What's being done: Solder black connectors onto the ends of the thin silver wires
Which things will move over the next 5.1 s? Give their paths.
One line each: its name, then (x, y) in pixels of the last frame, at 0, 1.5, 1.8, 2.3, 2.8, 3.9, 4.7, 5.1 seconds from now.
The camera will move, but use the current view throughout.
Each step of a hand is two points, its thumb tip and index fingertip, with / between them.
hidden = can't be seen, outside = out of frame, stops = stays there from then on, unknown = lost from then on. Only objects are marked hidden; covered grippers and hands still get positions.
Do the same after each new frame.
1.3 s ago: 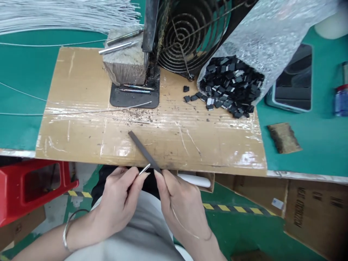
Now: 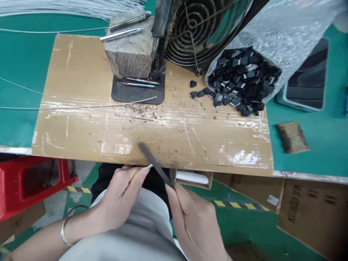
flat dark metal file: (157, 165) (152, 157) (158, 171) (150, 151) (156, 171) (157, 173) (155, 167) (153, 162)

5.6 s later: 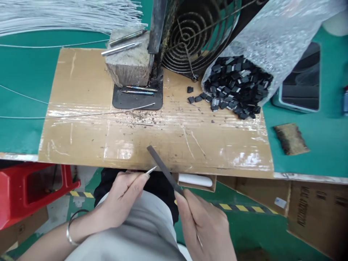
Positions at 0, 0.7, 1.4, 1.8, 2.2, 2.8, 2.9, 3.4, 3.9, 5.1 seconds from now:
flat dark metal file: (165, 170) (157, 173) (159, 175) (156, 171) (156, 168) (156, 174) (156, 171) (150, 154) (151, 164) (157, 176)
right hand: (178, 195)/(178, 209) (170, 189)/(169, 201) (168, 190)/(169, 203) (169, 189)/(168, 202) (170, 190)/(169, 204) (168, 190)/(168, 202) (169, 190)/(168, 202) (164, 178)/(164, 193) (167, 187)/(166, 200) (169, 189)/(167, 201)

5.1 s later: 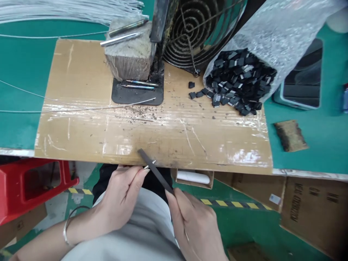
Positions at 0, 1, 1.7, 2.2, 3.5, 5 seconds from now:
flat dark metal file: (157, 173) (154, 167) (151, 162) (156, 169) (153, 158) (155, 170)

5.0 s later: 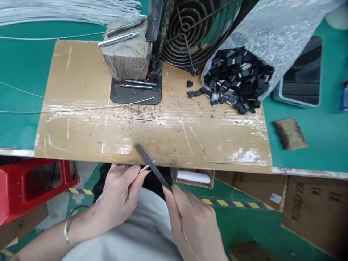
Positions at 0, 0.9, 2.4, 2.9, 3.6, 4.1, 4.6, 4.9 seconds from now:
flat dark metal file: (154, 168) (151, 153) (154, 160) (150, 155) (150, 153) (157, 170) (149, 150) (151, 158)

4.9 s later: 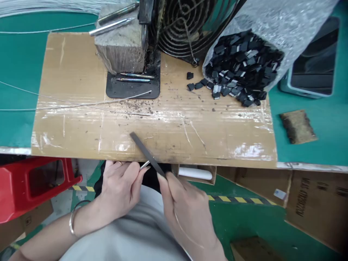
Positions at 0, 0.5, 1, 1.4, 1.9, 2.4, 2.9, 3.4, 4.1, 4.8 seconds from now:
flat dark metal file: (149, 156) (149, 153) (155, 168) (146, 146) (147, 149) (153, 167) (152, 159) (148, 151) (154, 148) (148, 152)
right hand: (163, 178)/(162, 192) (165, 178)/(164, 193) (165, 182)/(164, 195) (157, 165)/(157, 179) (164, 178)/(162, 191) (166, 181)/(163, 193) (165, 178)/(163, 191) (163, 178)/(162, 189) (165, 170)/(167, 189) (160, 176)/(181, 206)

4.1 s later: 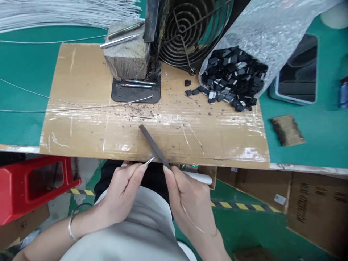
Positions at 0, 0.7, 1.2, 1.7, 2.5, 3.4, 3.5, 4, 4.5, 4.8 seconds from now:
flat dark metal file: (156, 148) (150, 151) (159, 162) (155, 153) (159, 170) (148, 151) (148, 150) (156, 167) (147, 149) (153, 157)
right hand: (166, 168)/(168, 187) (161, 173)/(181, 204) (172, 182)/(178, 205) (168, 172)/(185, 201) (174, 185)/(178, 203) (165, 175)/(163, 188) (165, 175)/(164, 188) stops

